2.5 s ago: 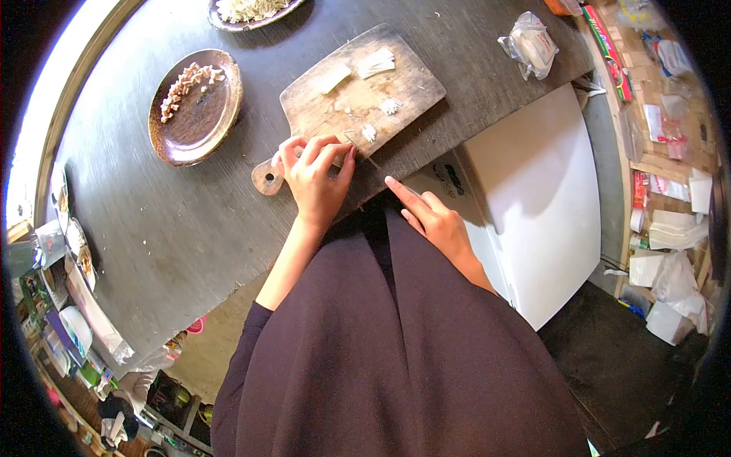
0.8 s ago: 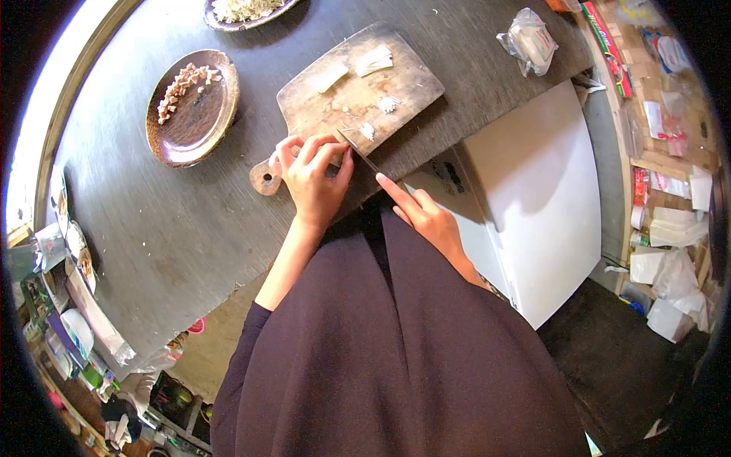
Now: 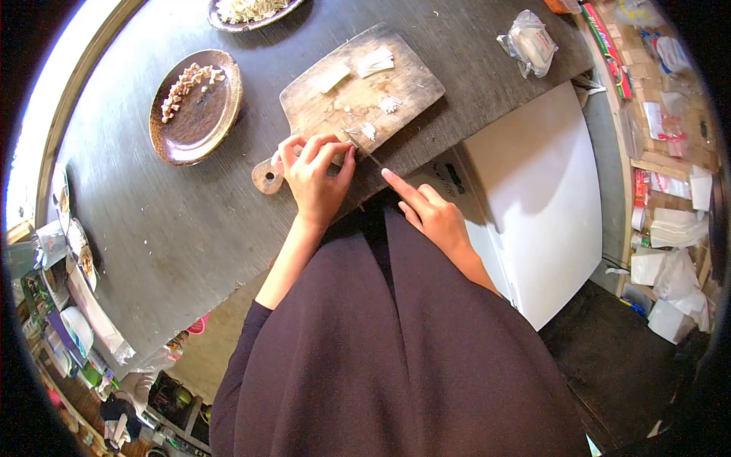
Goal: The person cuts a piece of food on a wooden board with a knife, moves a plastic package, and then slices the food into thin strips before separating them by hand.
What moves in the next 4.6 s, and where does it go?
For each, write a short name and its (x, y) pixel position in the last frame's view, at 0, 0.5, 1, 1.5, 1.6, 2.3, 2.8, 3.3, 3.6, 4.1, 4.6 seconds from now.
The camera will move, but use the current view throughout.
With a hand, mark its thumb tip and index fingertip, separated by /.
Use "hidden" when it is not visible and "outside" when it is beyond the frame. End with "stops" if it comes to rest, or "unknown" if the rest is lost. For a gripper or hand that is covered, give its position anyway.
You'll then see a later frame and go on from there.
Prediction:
black-handled kitchen knife: (379, 166) (395, 159) (395, 160) (399, 151) (407, 145) (382, 171) (382, 173) (383, 171) (383, 172) (373, 166) (382, 174)
right hand: (400, 206)/(386, 171) (413, 201)/(403, 165) (413, 204)/(399, 168) (416, 194)/(403, 158) (421, 189)/(412, 151) (404, 211)/(391, 178) (403, 213)/(390, 180) (405, 210)/(392, 177) (404, 211)/(391, 178) (395, 206)/(382, 173) (403, 214)/(391, 181)

